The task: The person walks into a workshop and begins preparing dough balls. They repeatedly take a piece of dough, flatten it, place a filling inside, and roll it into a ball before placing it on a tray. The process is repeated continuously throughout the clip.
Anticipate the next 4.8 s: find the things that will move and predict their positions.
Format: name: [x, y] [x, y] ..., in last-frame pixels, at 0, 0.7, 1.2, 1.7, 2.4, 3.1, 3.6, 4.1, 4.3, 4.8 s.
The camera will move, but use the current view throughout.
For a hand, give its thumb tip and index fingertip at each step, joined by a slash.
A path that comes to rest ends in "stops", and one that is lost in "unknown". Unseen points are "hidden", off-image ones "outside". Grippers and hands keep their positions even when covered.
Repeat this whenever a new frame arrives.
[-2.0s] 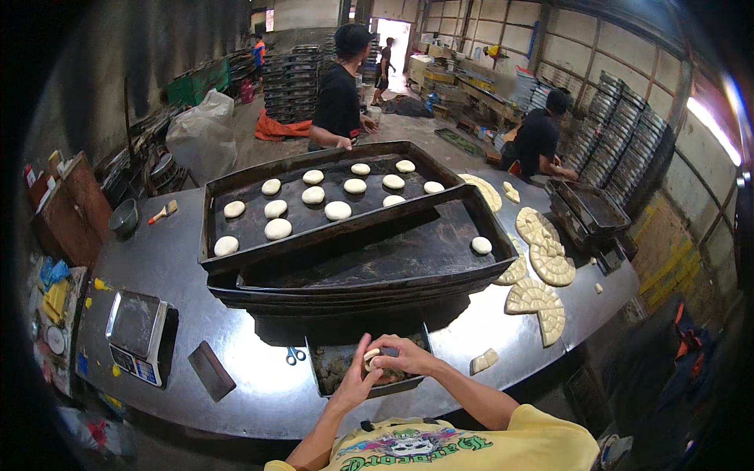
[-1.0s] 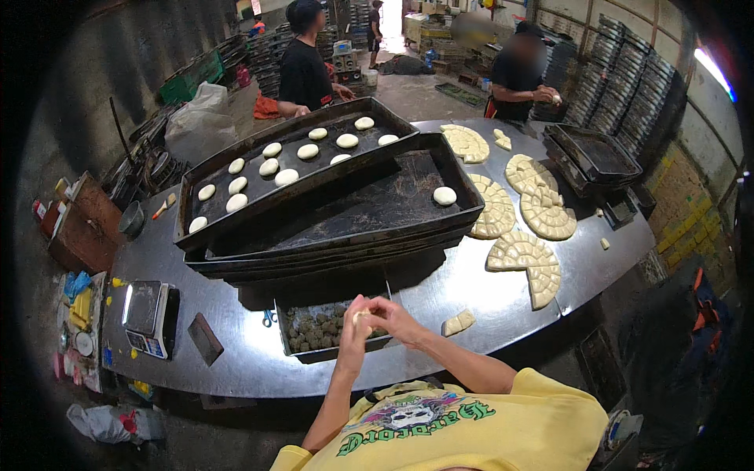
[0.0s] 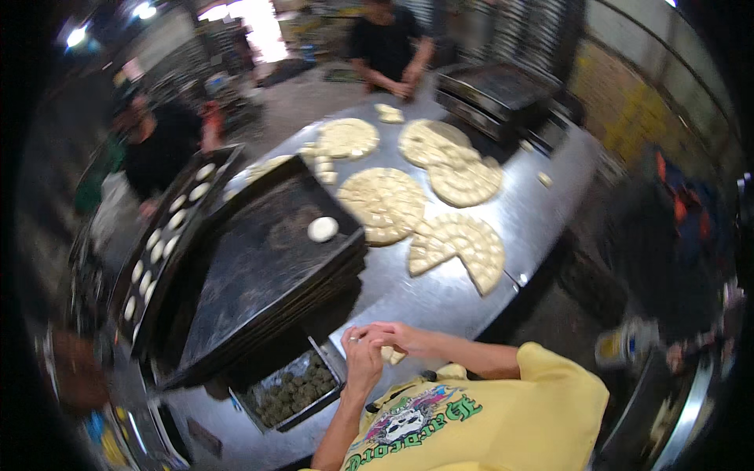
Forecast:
round filled dough bun: hidden hidden hidden [436, 326] [280, 270] stops
small pale dough piece: [392, 356] [392, 356] [392, 356] [392, 356] [392, 356] [392, 356] [386, 369] [370, 382] [285, 375] [260, 460]
small pale dough piece: [411, 339] [411, 339] [411, 339] [411, 339] [411, 339] [411, 339] [391, 353] [380, 366] [385, 334] [403, 331]
left hand: [384, 337]/[388, 332] [339, 334]/[337, 326] [362, 311]/[364, 305] [329, 376]/[333, 369] [266, 416]/[272, 407] [235, 393]/[241, 386] [306, 380]/[313, 374] [364, 369]/[368, 363] [279, 372]/[280, 360] [250, 458]/[257, 453]
right hand: [372, 339]/[360, 335] [408, 306]/[413, 295] [405, 303]/[411, 293] [434, 325]/[439, 315] [302, 224]/[303, 216] [398, 270]/[411, 256] [378, 357]/[392, 343] [369, 365]/[365, 351] [379, 332]/[378, 317] [327, 356]/[325, 352]

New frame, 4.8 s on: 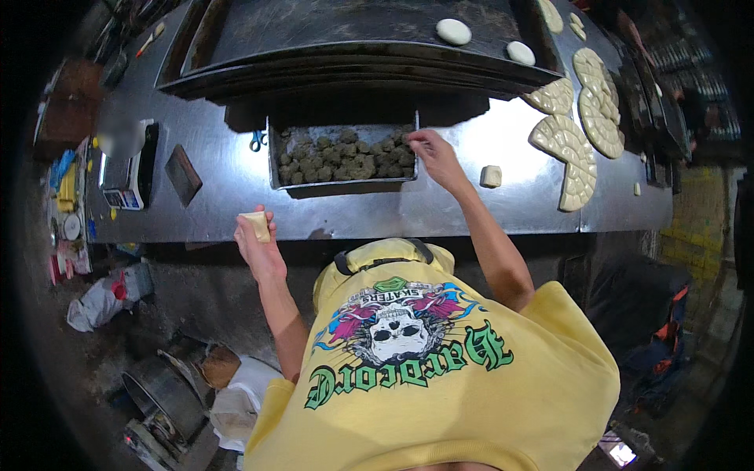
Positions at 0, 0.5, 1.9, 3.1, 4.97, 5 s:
small pale dough piece: [256, 225] [240, 166] [283, 138] [256, 149] [297, 154] [296, 152]
left hand: [239, 218]/[248, 216] [247, 163]/[257, 157] [292, 139]/[306, 135] [282, 150]/[284, 130] [300, 142]/[326, 140] [300, 144]/[324, 142]
right hand: [415, 143]/[412, 138] [354, 141]/[359, 128] [298, 162]/[298, 142] [289, 99]/[283, 79] [316, 140]/[322, 139] [315, 139]/[321, 139]

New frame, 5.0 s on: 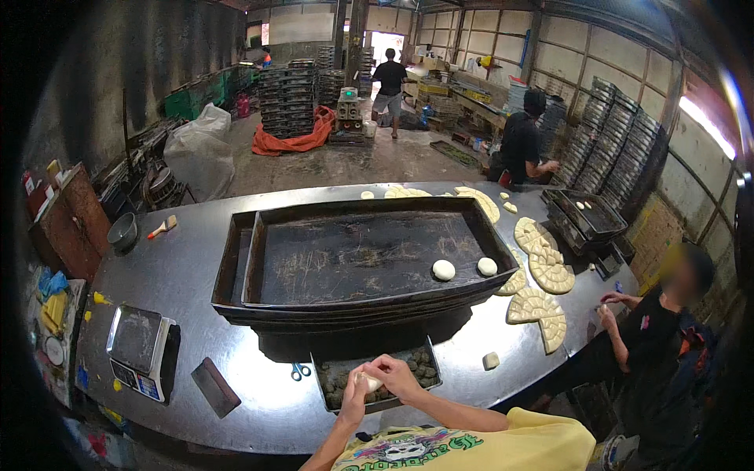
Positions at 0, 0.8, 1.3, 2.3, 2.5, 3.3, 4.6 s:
small pale dough piece: [372, 382] [381, 388] [466, 372] [469, 382] [470, 383] [434, 367] [391, 278]
small pale dough piece: [491, 360] [491, 360] [491, 360] [491, 360] [491, 360] [491, 360] [398, 384]
left hand: [358, 376]/[373, 372] [388, 378]/[389, 358] [380, 385]/[367, 362] [396, 372]/[384, 358] [414, 373]/[410, 362] [390, 388]/[391, 382] [411, 382]/[409, 383]
right hand: [367, 371]/[368, 370] [378, 373]/[367, 370] [468, 363]/[463, 363] [460, 358]/[468, 345] [466, 359]/[471, 347] [441, 365]/[433, 355] [412, 385]/[402, 373]

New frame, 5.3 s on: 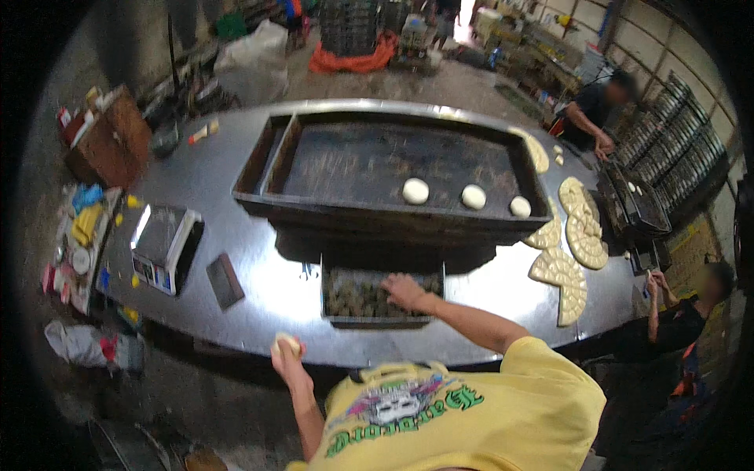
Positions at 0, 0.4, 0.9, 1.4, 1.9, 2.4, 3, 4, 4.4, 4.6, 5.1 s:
small pale dough piece: [287, 344] [292, 293] [296, 294] [314, 289] [351, 285] [389, 290] [423, 294] [476, 298] [492, 315] [492, 328] [500, 327]
dark green filling ball: hidden hidden hidden [353, 275] [368, 284] [388, 295] hidden hidden hidden hidden hidden
left hand: [278, 340]/[284, 338] [291, 287]/[293, 283] [295, 285]/[296, 279] [308, 279]/[316, 276] [351, 287]/[359, 282] [396, 300]/[381, 265] [417, 282]/[425, 284] [492, 279]/[481, 287] [503, 293]/[495, 263] [466, 284]/[457, 266] [432, 267]/[423, 255]
right hand: [389, 301]/[384, 287] [409, 266]/[408, 269] [380, 288]/[384, 278] [352, 283]/[353, 270] [355, 305]/[359, 294] [395, 294]/[394, 286] [436, 307]/[435, 296] [487, 279]/[485, 273] [499, 306]/[493, 307] [489, 323]/[490, 317] [481, 298]/[489, 285]

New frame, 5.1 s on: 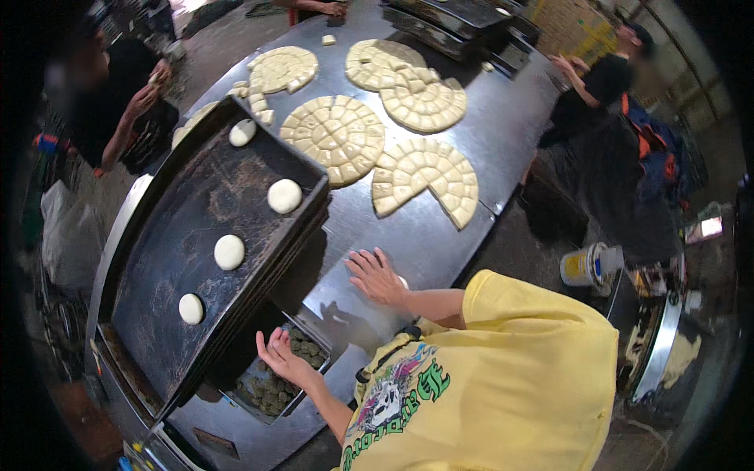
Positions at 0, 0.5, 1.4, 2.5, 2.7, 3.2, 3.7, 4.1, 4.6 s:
small pale dough piece: [399, 283] [364, 315] [272, 390] [168, 353] stops
wedge of scored dough: [391, 188] [391, 188] [391, 188] [391, 188] [391, 188] [376, 190] [382, 187] [358, 235] [347, 276]
left hand: [274, 341]/[259, 333] [298, 348]/[295, 336] [268, 428]/[266, 417] [283, 366]/[285, 354] [313, 349]/[315, 339] [317, 352]/[316, 345] [323, 324]/[324, 316] [330, 314]/[324, 303] [371, 296]/[353, 277]
right hand: [354, 281]/[350, 262] [359, 275]/[356, 255] [272, 384]/[254, 373] [388, 317]/[386, 321] [411, 271]/[405, 272] [384, 168]/[399, 171] [375, 157]/[381, 148] [361, 218]/[347, 219] [354, 269]/[348, 241]

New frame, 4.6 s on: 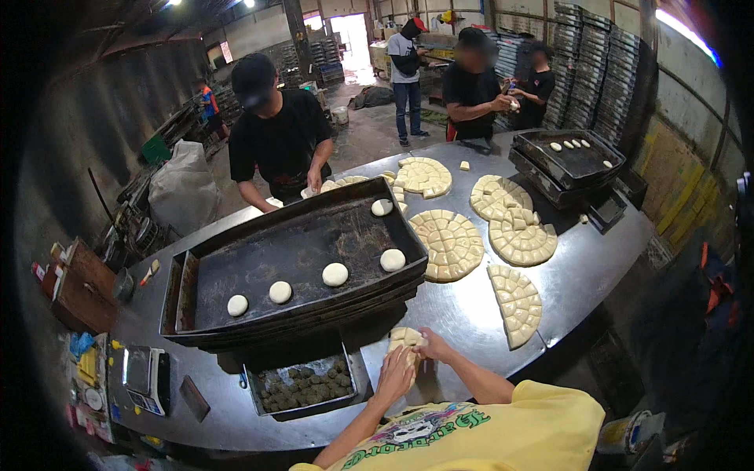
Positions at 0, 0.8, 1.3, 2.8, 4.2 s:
small pale dough piece: hidden [330, 399] [233, 422] [267, 386] [373, 383]
dark green filling ball: hidden hidden [283, 386] [265, 387] hidden
left hand: [415, 372]/[408, 351] [322, 397]/[332, 393] [231, 418]/[235, 413] [266, 394]/[248, 367] [364, 367]/[383, 377]
right hand: [412, 349]/[419, 327] [333, 399]/[330, 379] [281, 386]/[284, 382] [266, 386]/[269, 378] [371, 372]/[372, 365]

